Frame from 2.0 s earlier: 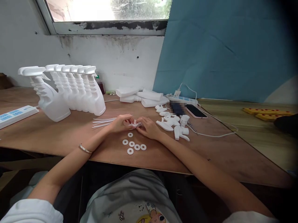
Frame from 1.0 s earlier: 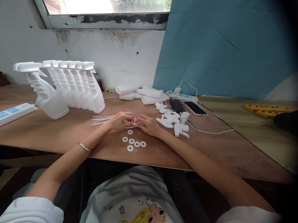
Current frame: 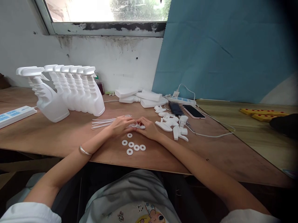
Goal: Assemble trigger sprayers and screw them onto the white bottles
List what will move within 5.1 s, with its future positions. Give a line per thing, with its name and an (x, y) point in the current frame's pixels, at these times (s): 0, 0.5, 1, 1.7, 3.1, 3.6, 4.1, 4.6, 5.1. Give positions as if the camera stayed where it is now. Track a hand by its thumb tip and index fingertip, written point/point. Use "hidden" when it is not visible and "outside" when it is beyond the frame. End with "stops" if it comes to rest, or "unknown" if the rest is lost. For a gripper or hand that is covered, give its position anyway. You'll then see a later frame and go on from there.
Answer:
thin white dip tube: hidden hidden (111, 123) (123, 106) (131, 93) (133, 96) (137, 95) (135, 96) (139, 98)
left hand: (136, 129)/(136, 125) (131, 118)/(133, 115) (114, 124)/(111, 124) (124, 111)/(122, 109) (136, 118)/(135, 116) (139, 120)/(134, 119) stops
right hand: (135, 129)/(136, 124) (136, 127)/(136, 123) (136, 127)/(137, 121) (136, 127)/(137, 122) (136, 127)/(136, 122) (136, 127)/(137, 123) (136, 127)/(136, 122) (136, 127)/(136, 123) (147, 109)/(143, 111)

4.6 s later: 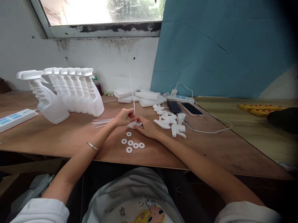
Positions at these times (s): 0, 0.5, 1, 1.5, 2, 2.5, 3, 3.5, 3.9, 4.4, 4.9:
white trigger sprayer head: (134, 125) (136, 126) (134, 125) (136, 125) (137, 125) (137, 125) (137, 125) (138, 125) (123, 113) (116, 105) (116, 107)
thin white dip tube: (133, 96) (136, 98) (134, 96) (138, 97) (139, 94) (139, 94) (137, 110) hidden hidden hidden hidden
white plastic bottle: (148, 95) (148, 95) (146, 94) (153, 71) outside (167, 6) (149, 63) (137, 93) (153, 94) (148, 106) (147, 105)
left hand: (137, 119)/(133, 118) (136, 120)/(132, 118) (136, 120)/(132, 119) (136, 122)/(136, 119) (136, 122)/(136, 120) (136, 122)/(137, 120) (137, 123)/(136, 118) (137, 126)/(138, 124) (129, 111)/(125, 106) (121, 102)/(120, 103) (122, 104)/(121, 105)
right hand: (135, 126)/(135, 122) (145, 108)/(141, 110) (156, 99)/(153, 94) unknown

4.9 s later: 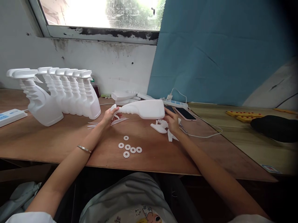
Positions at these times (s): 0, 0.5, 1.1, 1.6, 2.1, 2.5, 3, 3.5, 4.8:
white trigger sprayer head: (114, 110) (114, 109) (114, 109) (114, 109) (114, 109) (114, 109) (114, 109) (114, 108) (108, 102)
white plastic bottle: (145, 110) (146, 108) (146, 108) (146, 108) (146, 111) (145, 113) (144, 113) (146, 115) (129, 130)
left hand: (120, 107)/(119, 109) (121, 108)/(119, 108) (120, 108)/(119, 108) (119, 109)/(119, 107) (120, 109)/(120, 108) (120, 109)/(119, 107) (119, 108)/(118, 109) (120, 108)/(119, 106) (113, 103)/(115, 99)
right hand: (163, 114)/(159, 107) (160, 114)/(165, 114) (162, 112)/(164, 108) (161, 114)/(164, 107) (159, 115)/(166, 109) (164, 113)/(163, 105) (154, 119)/(160, 106) (157, 115)/(157, 119) (137, 146)/(133, 146)

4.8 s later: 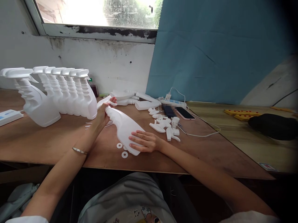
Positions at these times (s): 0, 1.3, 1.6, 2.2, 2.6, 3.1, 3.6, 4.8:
white trigger sprayer head: (105, 102) (95, 75) (33, 73) (34, 83) (33, 79) (25, 75) (26, 75) (29, 75)
white plastic bottle: (127, 130) (114, 121) (62, 119) (55, 121) (53, 114) (47, 108) stops
white trigger sprayer head: (158, 127) (158, 127) (158, 127) (158, 127) (158, 127) (158, 127) (158, 127) (139, 127)
left hand: (111, 103)/(113, 99) (118, 91)/(114, 87) (65, 88)/(65, 80) (67, 125)/(46, 116) (59, 126)/(44, 114) (57, 119)/(40, 108) (53, 117)/(36, 108) (123, 139)/(124, 137)
right hand: (135, 146)/(131, 146) (136, 137)/(129, 136) (138, 132)/(133, 126) (141, 129)/(135, 122) (141, 129)/(135, 122) (141, 128)/(136, 122) (141, 129)/(136, 123) (140, 130)/(139, 123)

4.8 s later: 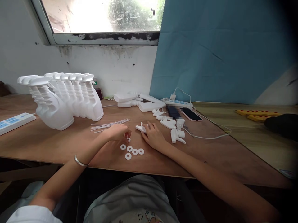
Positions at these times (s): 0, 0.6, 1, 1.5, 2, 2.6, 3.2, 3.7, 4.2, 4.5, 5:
white trigger sprayer head: (142, 129) (136, 127) (133, 128) (134, 129) (135, 128) (135, 129) (136, 130) (137, 129) (135, 129) (136, 129) (137, 129)
white ring gasket: (128, 139) (129, 135) (133, 123) (137, 127) stops
left hand: (127, 140)/(128, 139) (130, 138)/(129, 134) (135, 125)/(131, 123) (137, 131)/(136, 127) (136, 129)/(135, 130) (137, 133)/(134, 130) (138, 133)/(136, 128) (139, 131)/(136, 128) (137, 131)/(134, 128) (137, 130)/(135, 128) (136, 132)/(140, 127)
right hand: (144, 131)/(143, 124) (140, 130)/(137, 119) (135, 132)/(134, 123) (134, 132)/(136, 125) (135, 131)/(138, 131) (134, 133)/(138, 125) (136, 132)/(139, 123) stops

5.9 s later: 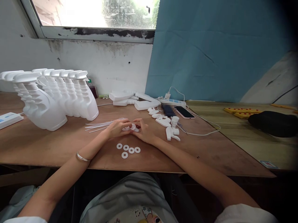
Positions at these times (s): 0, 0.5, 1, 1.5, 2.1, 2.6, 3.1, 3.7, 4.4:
thin white dip tube: hidden hidden hidden hidden hidden (110, 124) (114, 128) (118, 132) (119, 124)
left hand: (132, 131)/(131, 129) (132, 129)/(130, 128) (132, 130)/(131, 126) (132, 130)/(134, 125) (128, 121)/(126, 119) (107, 128)/(105, 128) (117, 124)/(116, 123) (116, 138)/(113, 139) (117, 128)/(113, 129)
right hand: (131, 131)/(133, 122) (132, 130)/(134, 122) (132, 131)/(133, 122) (132, 131)/(133, 123) (131, 130)/(134, 128) stops

